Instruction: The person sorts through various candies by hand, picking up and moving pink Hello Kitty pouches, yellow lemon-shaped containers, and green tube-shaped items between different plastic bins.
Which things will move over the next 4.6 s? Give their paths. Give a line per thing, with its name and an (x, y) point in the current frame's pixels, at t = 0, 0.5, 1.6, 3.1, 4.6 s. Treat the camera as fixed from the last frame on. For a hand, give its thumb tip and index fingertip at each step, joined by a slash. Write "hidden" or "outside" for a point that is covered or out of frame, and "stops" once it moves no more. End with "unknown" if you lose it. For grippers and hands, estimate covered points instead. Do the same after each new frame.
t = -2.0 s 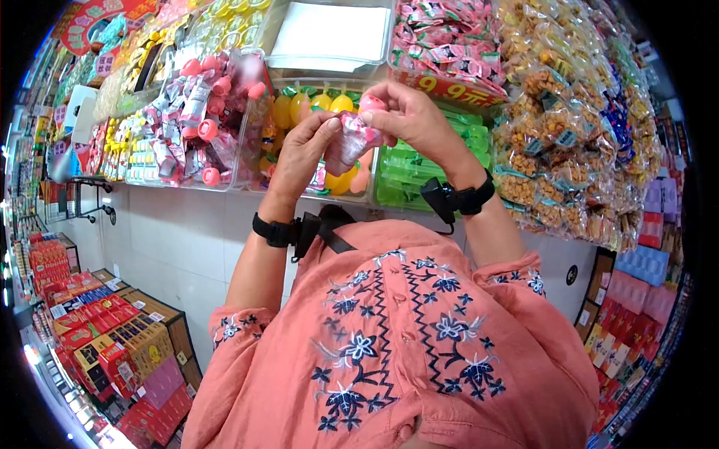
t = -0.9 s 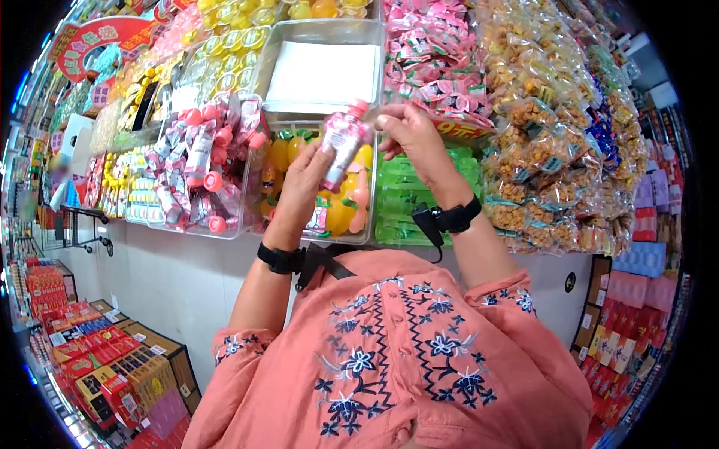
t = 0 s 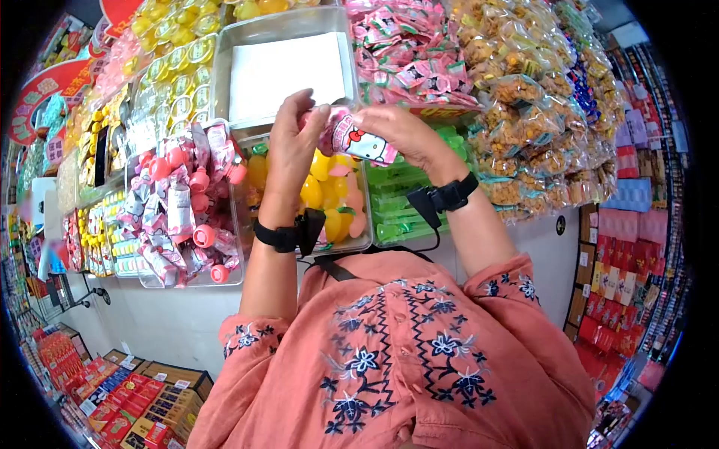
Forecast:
pink Hello Kitty pouch: (355, 136) (358, 64) (328, 44) (334, 35) (334, 35)
pink Hello Kitty pouch: (320, 236) (320, 236) (320, 236) (320, 236) (335, 163)
left hand: (322, 106)/(312, 95) (340, 73)/(341, 79) (329, 60)/(312, 52) (313, 204)/(296, 192) (326, 177)/(321, 143)
right hand: (357, 120)/(348, 130) (381, 48)/(368, 49) (366, 98)/(360, 92) (356, 153)/(350, 151) (339, 157)/(330, 161)

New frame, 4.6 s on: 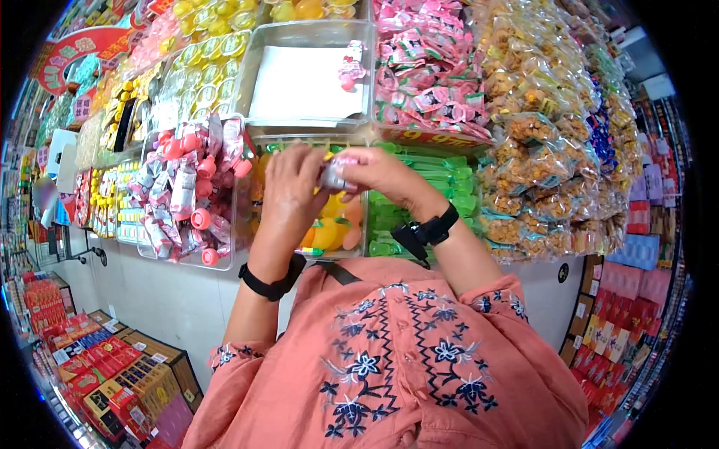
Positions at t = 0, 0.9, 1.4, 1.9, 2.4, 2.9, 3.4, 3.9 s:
pink Hello Kitty pouch: (336, 174) (355, 97) (354, 111) (357, 96) (350, 92) (350, 95) (353, 93) (353, 90)
left hand: (323, 186)/(321, 153) (345, 82)/(349, 86) (352, 93)/(355, 95) (348, 72)/(352, 84) (345, 77)/(348, 89) (348, 94)/(340, 100) (360, 107)/(339, 84) (349, 90)/(342, 76)
right hand: (337, 168)/(329, 171) (362, 106)/(362, 111) (374, 95)/(372, 101) (376, 80)/(371, 86) (381, 91)/(378, 90) (375, 98)/(373, 96) stops

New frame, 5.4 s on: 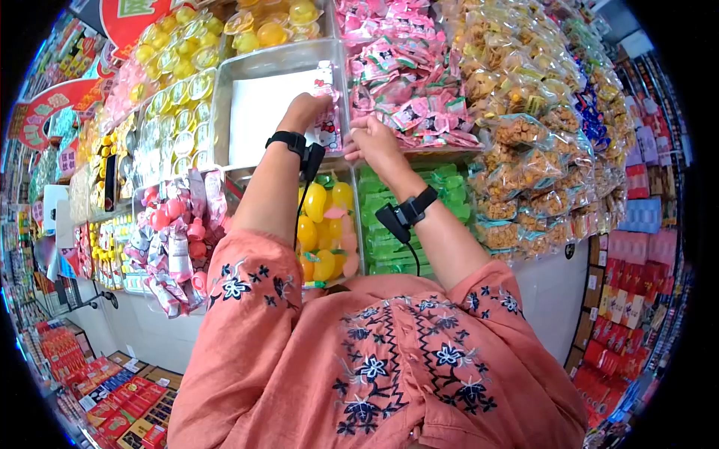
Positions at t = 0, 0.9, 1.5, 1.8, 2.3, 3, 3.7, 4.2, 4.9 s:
left hand: (333, 96)/(319, 112) (327, 97)/(309, 93) (329, 106)/(317, 99) (332, 103)/(323, 101) (329, 94)/(318, 97) (322, 102)/(318, 112) (327, 100)/(309, 105) (328, 138)/(316, 135) (340, 150)/(327, 152)

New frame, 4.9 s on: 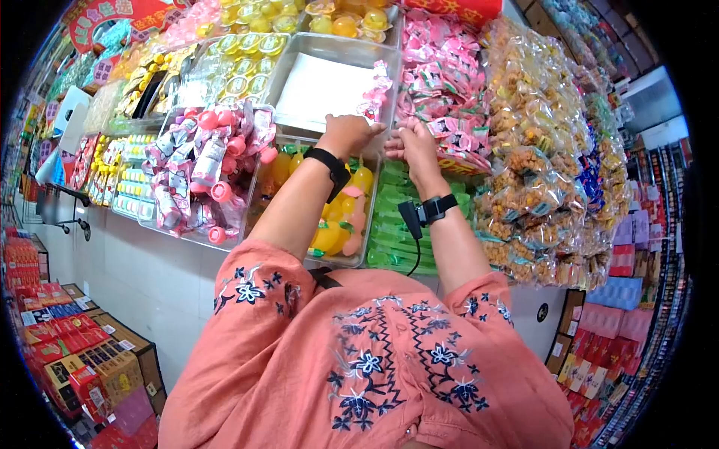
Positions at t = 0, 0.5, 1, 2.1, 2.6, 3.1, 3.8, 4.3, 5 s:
pink Hello Kitty pouch: (209, 161) (209, 161) (209, 161) (197, 160) (300, 162) (345, 158) (370, 143) (376, 101) (368, 73)
left hand: (381, 132)/(367, 133) (388, 123)/(361, 126) (322, 144)/(306, 113) (187, 173)/(185, 161) (282, 170)/(297, 162) (333, 150)/(339, 165) (347, 125)/(349, 137) (373, 101)/(375, 105) (365, 67)/(367, 74)
right hand: (401, 127)/(397, 124) (404, 132)/(401, 130) (335, 117)/(329, 113) (245, 146)/(240, 139) (320, 121)/(304, 124) (369, 135)/(375, 140) (399, 139)/(397, 149) (394, 117)/(399, 119) (400, 117)/(400, 112)

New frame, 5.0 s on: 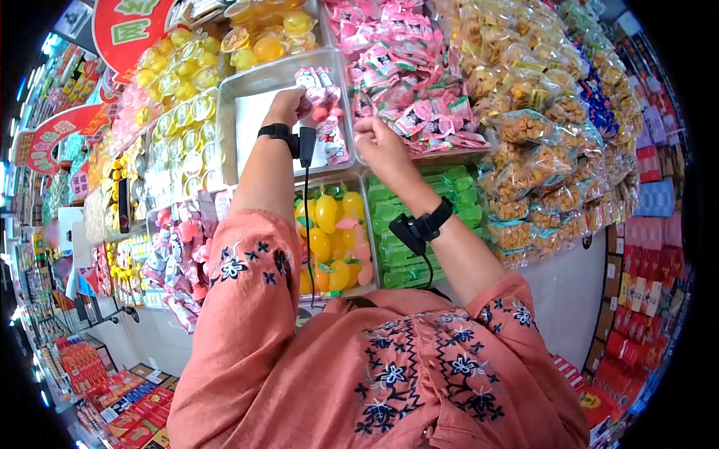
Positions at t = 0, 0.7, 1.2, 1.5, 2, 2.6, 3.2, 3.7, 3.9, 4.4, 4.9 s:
pink Hello Kitty pouch: hidden hidden hidden hidden hidden hidden (180, 236) (184, 237) (224, 227) (285, 191) (284, 141)
left hand: (304, 86)/(310, 92) (318, 83)/(311, 91) (311, 78)/(293, 85) (336, 100)/(321, 92) (225, 274)/(213, 259) (190, 269)/(165, 260) (175, 240)/(160, 230) (130, 268)/(137, 248) (162, 244)/(179, 229) (238, 181)/(256, 174) (290, 138)/(282, 124)
right hand: (357, 139)/(356, 130) (360, 142)/(360, 135) (369, 150)/(366, 142) (358, 159)/(355, 154) (300, 216)/(297, 210) (243, 253)/(242, 242) (249, 246)/(247, 235) (240, 226)/(236, 216) (269, 217)/(261, 222) (322, 202)/(317, 195) (345, 181)/(340, 179)

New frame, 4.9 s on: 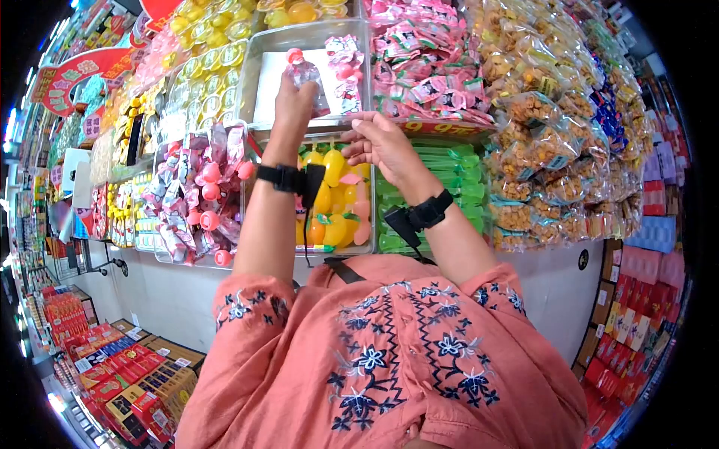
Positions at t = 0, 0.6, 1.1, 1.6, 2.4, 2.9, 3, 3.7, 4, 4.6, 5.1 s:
pink Hello Kitty pouch: (306, 85) (332, 90) (332, 96) stops
pink Hello Kitty pouch: hidden hidden hidden hidden hidden hidden (193, 170) (228, 171) (292, 191) (340, 185) (357, 180)
left hand: (312, 81)/(306, 70) (331, 92)/(322, 82) (322, 94)/(320, 92) (329, 94)/(318, 86) (162, 216)/(154, 207) (198, 192)/(182, 177) (206, 190)/(192, 179) (174, 157)/(197, 170) (258, 158)/(268, 149) (319, 138)/(322, 130) (321, 124)/(334, 136)
right hand: (358, 121)/(353, 122) (377, 124)/(371, 126) (364, 104)/(359, 99) (361, 113)/(358, 101) (254, 181)/(246, 170) (234, 191)/(229, 183) (235, 187)/(229, 179) (224, 195)/(223, 144) (291, 193)/(274, 189) (347, 199)/(332, 196) (364, 184)/(345, 190)

